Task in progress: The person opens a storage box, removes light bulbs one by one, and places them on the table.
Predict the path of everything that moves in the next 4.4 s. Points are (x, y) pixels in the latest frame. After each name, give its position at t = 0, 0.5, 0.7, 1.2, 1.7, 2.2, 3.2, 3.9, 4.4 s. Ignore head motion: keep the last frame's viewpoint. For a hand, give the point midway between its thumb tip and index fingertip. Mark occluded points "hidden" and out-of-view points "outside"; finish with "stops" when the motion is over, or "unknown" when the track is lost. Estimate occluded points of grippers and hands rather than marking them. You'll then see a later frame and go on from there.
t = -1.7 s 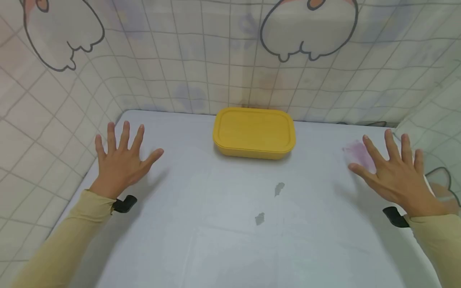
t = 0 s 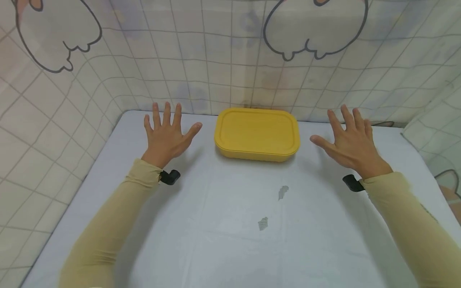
yellow storage box: (256, 148) (256, 148) (256, 148) (256, 148) (256, 148) (256, 148) (257, 150) (255, 158) (254, 167)
yellow box lid: (257, 131) (257, 131) (257, 131) (257, 131) (257, 131) (256, 132) (257, 135) (256, 144) (254, 154)
left hand: (190, 115) (205, 117) unknown
right hand: (317, 124) (301, 123) (297, 123) (288, 123) (284, 124) (284, 132) (284, 137) (285, 148) (286, 157)

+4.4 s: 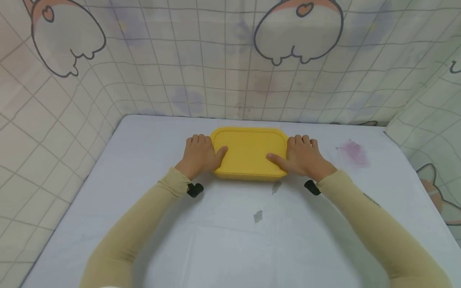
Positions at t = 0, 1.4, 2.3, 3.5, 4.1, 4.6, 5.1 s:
yellow storage box: (249, 164) (246, 179) (236, 189) stops
yellow box lid: (249, 152) (247, 172) (236, 183) stops
left hand: (216, 149) (210, 169) (198, 182) (193, 165) (195, 167) stops
right hand: (278, 154) (279, 176) (271, 186) (281, 165) (278, 173) stops

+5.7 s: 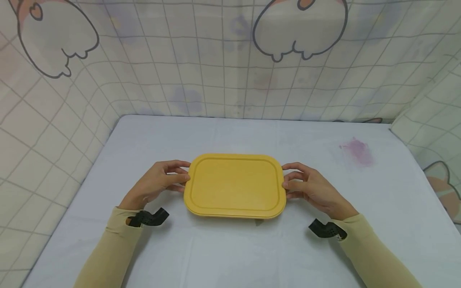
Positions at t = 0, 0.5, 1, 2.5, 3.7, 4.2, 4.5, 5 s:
yellow box lid: (235, 186) (236, 185) (235, 185) (235, 182) (235, 155) (238, 137) (239, 130) (237, 130)
left hand: (191, 171) (191, 171) (191, 172) (190, 170) (189, 144) (193, 127) (196, 122) (199, 123)
right hand: (279, 177) (280, 176) (281, 176) (280, 172) (280, 145) (281, 128) (281, 123) (275, 124)

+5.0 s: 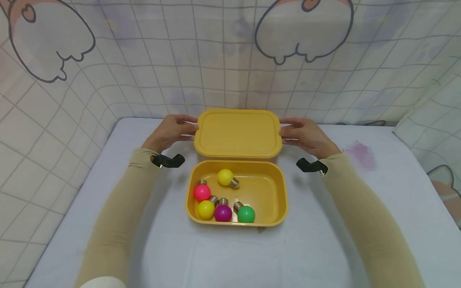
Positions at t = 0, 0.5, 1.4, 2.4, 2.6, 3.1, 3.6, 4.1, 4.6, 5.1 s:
yellow box lid: (238, 134) (239, 138) (238, 143) stops
left hand: (200, 126) (202, 132) (202, 130) (195, 140) (196, 147) (199, 163) (200, 170) (196, 178) (194, 180) (193, 180)
right hand: (277, 127) (275, 133) (275, 130) (274, 140) (273, 146) (264, 165) (250, 180) (242, 186) (243, 193) (243, 198)

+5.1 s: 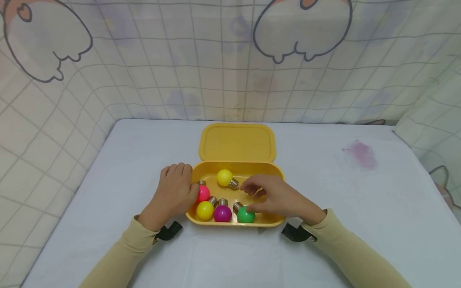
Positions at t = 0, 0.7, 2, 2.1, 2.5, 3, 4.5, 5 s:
right hand: (243, 198) (241, 208) (240, 214) (241, 213) (240, 211) (240, 209) (246, 205) (242, 205)

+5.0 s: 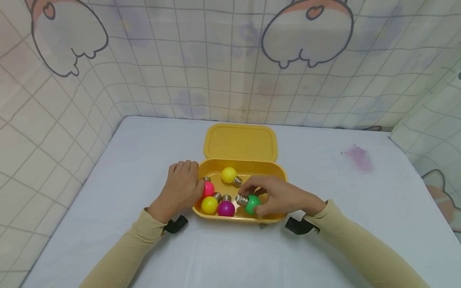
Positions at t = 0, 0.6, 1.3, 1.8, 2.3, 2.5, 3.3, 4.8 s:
green light bulb: (251, 204) (255, 198) (271, 184) (285, 174) (291, 169) (292, 169) (298, 170) (293, 168)
right hand: (246, 200) (252, 193) (269, 180) (281, 170) (287, 165) (289, 164) (293, 165) (295, 161)

